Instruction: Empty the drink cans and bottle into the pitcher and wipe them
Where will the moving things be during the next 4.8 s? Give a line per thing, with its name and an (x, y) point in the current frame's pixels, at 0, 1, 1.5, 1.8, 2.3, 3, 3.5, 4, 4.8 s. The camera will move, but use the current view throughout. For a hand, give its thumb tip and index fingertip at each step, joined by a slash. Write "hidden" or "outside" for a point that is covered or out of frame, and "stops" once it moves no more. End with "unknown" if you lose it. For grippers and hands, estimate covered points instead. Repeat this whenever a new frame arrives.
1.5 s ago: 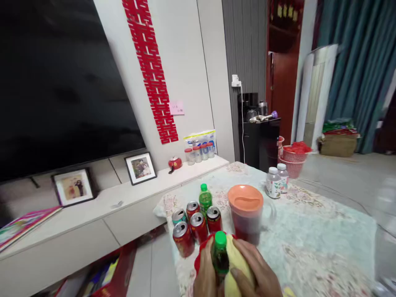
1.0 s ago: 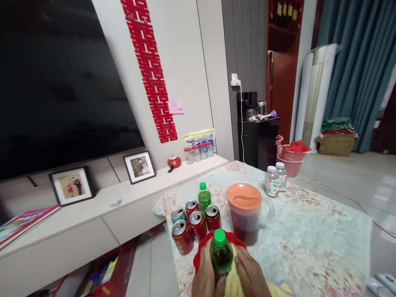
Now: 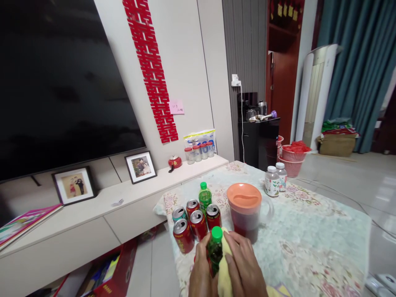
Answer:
yellow cloth: (225, 272) (233, 281) (233, 276) (232, 285) (230, 278) (230, 285) (231, 279) (228, 276) (230, 270)
left hand: (223, 267)/(211, 236) (217, 268)/(209, 234) (219, 267)/(210, 236) (220, 269)/(208, 236) (214, 267)/(205, 236) (215, 268)/(205, 236) (215, 272)/(206, 236) (216, 275)/(208, 236) (216, 265)/(208, 235)
right hand: (229, 259)/(224, 235) (229, 256)/(222, 249) (231, 248)/(220, 236) (229, 257)/(222, 263) (230, 254)/(223, 242) (228, 254)/(218, 253) (232, 253)/(224, 242) (231, 251)/(221, 239) (231, 257)/(225, 238)

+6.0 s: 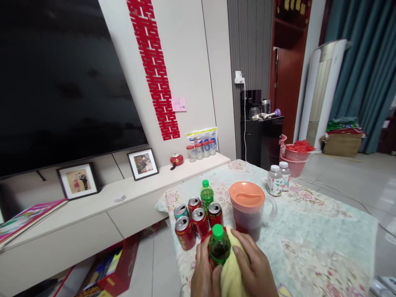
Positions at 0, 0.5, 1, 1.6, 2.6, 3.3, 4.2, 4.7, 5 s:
yellow cloth: (232, 271) (231, 280) (232, 283) (227, 266) (230, 270) (230, 286) (229, 272) stops
left hand: (216, 260)/(212, 235) (217, 263)/(210, 240) (218, 264)/(207, 234) (217, 260)/(206, 234) (218, 264)/(205, 235) (218, 273)/(209, 235) (215, 261)/(206, 233) stops
right hand: (236, 248)/(228, 232) (233, 249)/(222, 245) (229, 252)/(221, 251) (233, 262)/(222, 240) (235, 253)/(225, 233) (230, 260)/(219, 254) (232, 253)/(224, 240) unknown

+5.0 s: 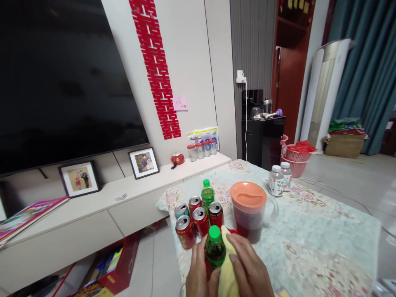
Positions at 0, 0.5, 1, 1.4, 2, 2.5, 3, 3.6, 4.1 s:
yellow cloth: (228, 271) (227, 283) (226, 283) (222, 271) (227, 282) (224, 270) (228, 282) (227, 277) (227, 283)
left hand: (214, 262)/(208, 234) (213, 261)/(208, 238) (214, 259)/(204, 235) (212, 263)/(203, 239) (215, 265)/(207, 238) (218, 263)/(207, 239) (215, 272)/(208, 241) (219, 265)/(210, 241) (218, 261)/(207, 237)
right hand: (232, 256)/(225, 237) (237, 268)/(231, 268) (230, 259)/(222, 258) (228, 257)/(221, 241) (230, 257)/(220, 247) (230, 256)/(223, 236) (231, 256)/(221, 245) (231, 258)/(221, 241) (227, 258)/(219, 247)

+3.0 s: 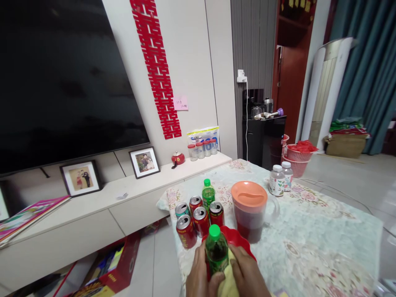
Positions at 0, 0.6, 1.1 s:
left hand: (215, 271)/(208, 240) (219, 264)/(210, 240) (218, 260)/(207, 236)

